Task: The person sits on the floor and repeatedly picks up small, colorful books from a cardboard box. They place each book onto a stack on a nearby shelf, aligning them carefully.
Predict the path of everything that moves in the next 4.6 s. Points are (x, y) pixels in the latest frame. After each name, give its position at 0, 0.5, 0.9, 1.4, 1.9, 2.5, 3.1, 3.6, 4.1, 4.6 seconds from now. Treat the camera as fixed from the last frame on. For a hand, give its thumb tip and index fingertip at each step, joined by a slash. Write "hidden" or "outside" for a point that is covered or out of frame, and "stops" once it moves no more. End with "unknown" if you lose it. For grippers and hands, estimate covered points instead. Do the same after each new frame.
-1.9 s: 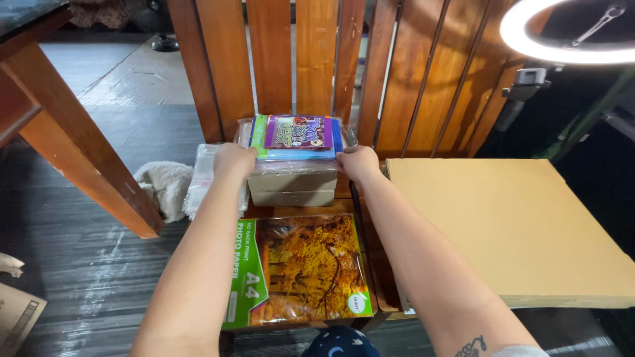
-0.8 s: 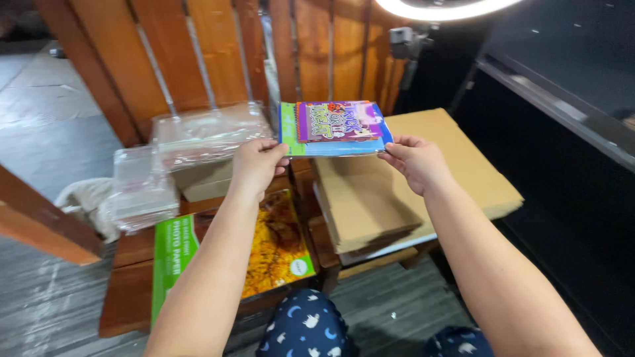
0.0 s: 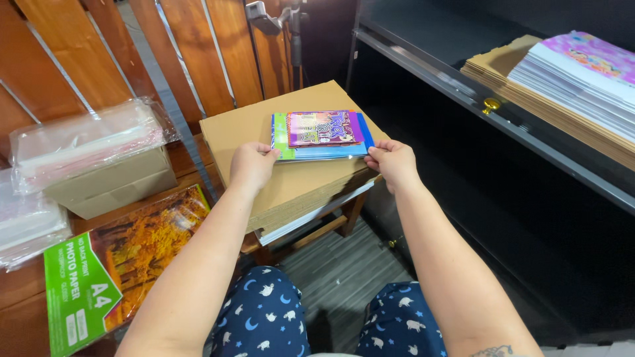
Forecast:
purple Trick or Treat packet: (322, 128) (324, 133) (323, 130) (324, 130) (327, 128) (327, 127) (528, 34) outside outside (634, 81)
left hand: (277, 153)/(270, 152) (277, 158)/(271, 157) (275, 155)/(267, 151) (303, 158)/(301, 143) (298, 151)/(301, 145) (295, 144)/(295, 137) (457, 47)/(466, 39) (571, 63)/(578, 59) (565, 70)/(569, 69) (557, 74)/(560, 79)
right hand: (369, 148)/(371, 144) (369, 154)/(373, 147) (372, 152)/(374, 145) (352, 151)/(356, 137) (354, 147)/(358, 137) (353, 142)/(357, 132) (567, 74)/(578, 62) outside outside outside

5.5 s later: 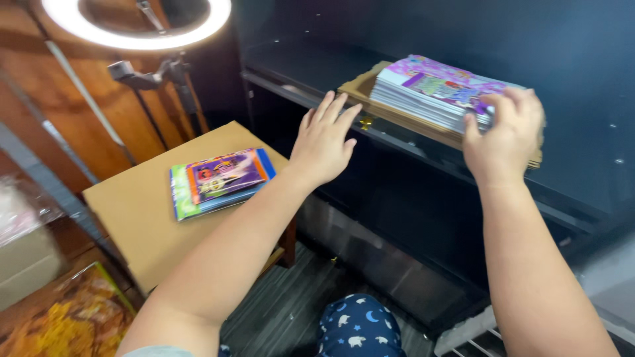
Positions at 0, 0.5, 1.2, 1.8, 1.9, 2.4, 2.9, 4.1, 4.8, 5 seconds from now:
purple Halloween packet with orange ends: (226, 175) (226, 175) (221, 173) (219, 174) (220, 174) (219, 172) (219, 167) (455, 66) (446, 89) (447, 89)
left hand: (353, 139)/(358, 105) (189, 185)/(187, 175) (204, 204)/(203, 190) (189, 200)/(196, 197) (188, 201)/(194, 198) (185, 199)/(189, 199) (184, 188)/(186, 184) (415, 70)/(409, 66) (410, 86)/(407, 87) (409, 87)/(406, 88)
right hand: (471, 113)/(483, 102) (291, 157)/(292, 141) (249, 188)/(251, 172) (255, 182)/(250, 176) (255, 182)/(250, 177) (255, 182)/(248, 177) (253, 180)/(250, 171) (491, 92)/(491, 87) (487, 110)/(479, 108) (489, 113)/(476, 110)

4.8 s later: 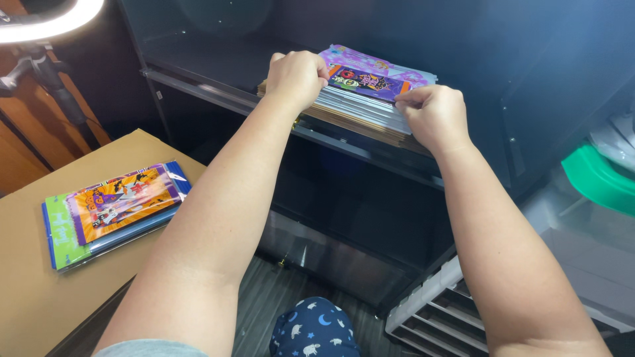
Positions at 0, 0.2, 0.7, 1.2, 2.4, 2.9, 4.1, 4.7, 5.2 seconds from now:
purple Halloween packet with orange ends: (365, 83) (366, 83) (374, 81) (371, 78) (335, 81) stops
orange Halloween packet with purple ends: (124, 201) (124, 201) (124, 201) (124, 201) (120, 200) (122, 200) (118, 196) (110, 192) (96, 193)
left hand: (330, 81)/(327, 82) (329, 83)/(326, 83) (336, 81)/(331, 88) (320, 88)/(323, 66) (96, 245)/(78, 218) (96, 241)/(94, 225) (74, 240)/(82, 230) (67, 232)/(67, 224) (42, 224)/(46, 219)
right hand: (405, 103)/(397, 101) (406, 106)/(395, 104) (411, 106)/(404, 103) (419, 99)/(410, 86) (150, 216)/(151, 187) (153, 218)/(149, 196) (163, 206)/(156, 195) (158, 197)/(152, 188) (145, 189)/(139, 181)

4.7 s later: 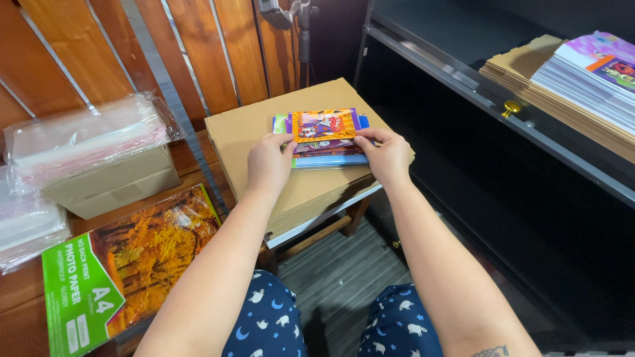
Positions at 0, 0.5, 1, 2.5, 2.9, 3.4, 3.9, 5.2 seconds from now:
orange Halloween packet with purple ends: (324, 125) (320, 122) (450, 49) outside outside outside (634, 76) (634, 76)
left hand: (293, 144)/(293, 138) (287, 133)/(289, 130) (399, 65)/(397, 61) (595, 68)/(586, 70) (596, 68)/(585, 71) (596, 69)/(592, 47) (401, 89)/(398, 77) (301, 157)/(301, 149)
right hand: (360, 140)/(359, 131) (355, 130)/(356, 122) (495, 74)/(504, 67) outside outside outside (572, 87)/(583, 74) (344, 160)/(354, 136)

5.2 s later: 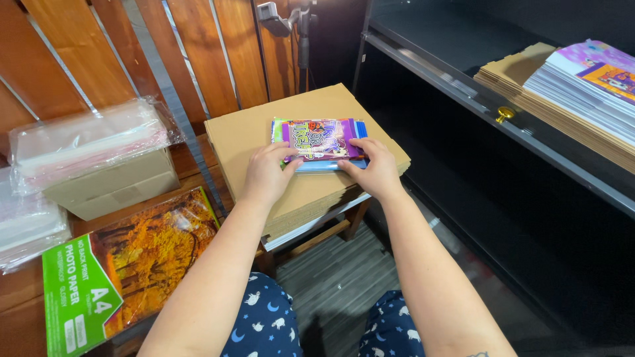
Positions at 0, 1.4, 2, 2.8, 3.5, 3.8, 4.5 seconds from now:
purple Trick or Treat packet: (320, 139) (317, 138) (317, 138) (319, 133) (318, 129) (344, 106) (629, 44)
left hand: (297, 162)/(298, 153) (295, 160)/(295, 152) (294, 157)/(294, 150) (290, 152)/(296, 147) (289, 141)/(293, 136) (314, 120)/(317, 115) (548, 59)/(559, 58)
right hand: (339, 164)/(349, 140) (349, 153)/(348, 143) (351, 151)/(348, 143) (353, 146)/(351, 139) (351, 145)/(350, 136) (381, 127)/(384, 118) outside

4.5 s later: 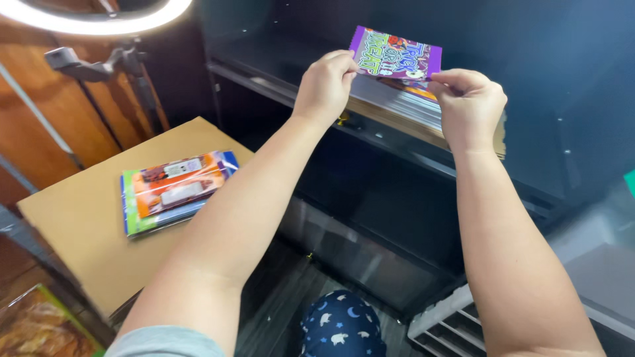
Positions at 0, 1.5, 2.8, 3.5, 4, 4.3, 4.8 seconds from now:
purple Trick or Treat packet: (395, 56) (424, 85) (394, 87) stops
left hand: (350, 73)/(357, 71) (375, 87)/(387, 89) (169, 150)/(171, 139) (161, 220)/(138, 195) (159, 219)/(145, 203) (157, 218)/(148, 205) (155, 214)/(150, 203)
right hand: (432, 80)/(433, 80) (453, 106)/(446, 105) (323, 121)/(321, 109) (214, 199)/(212, 174) (215, 202)/(216, 177) (215, 200)/(215, 178) (215, 197)/(217, 177)

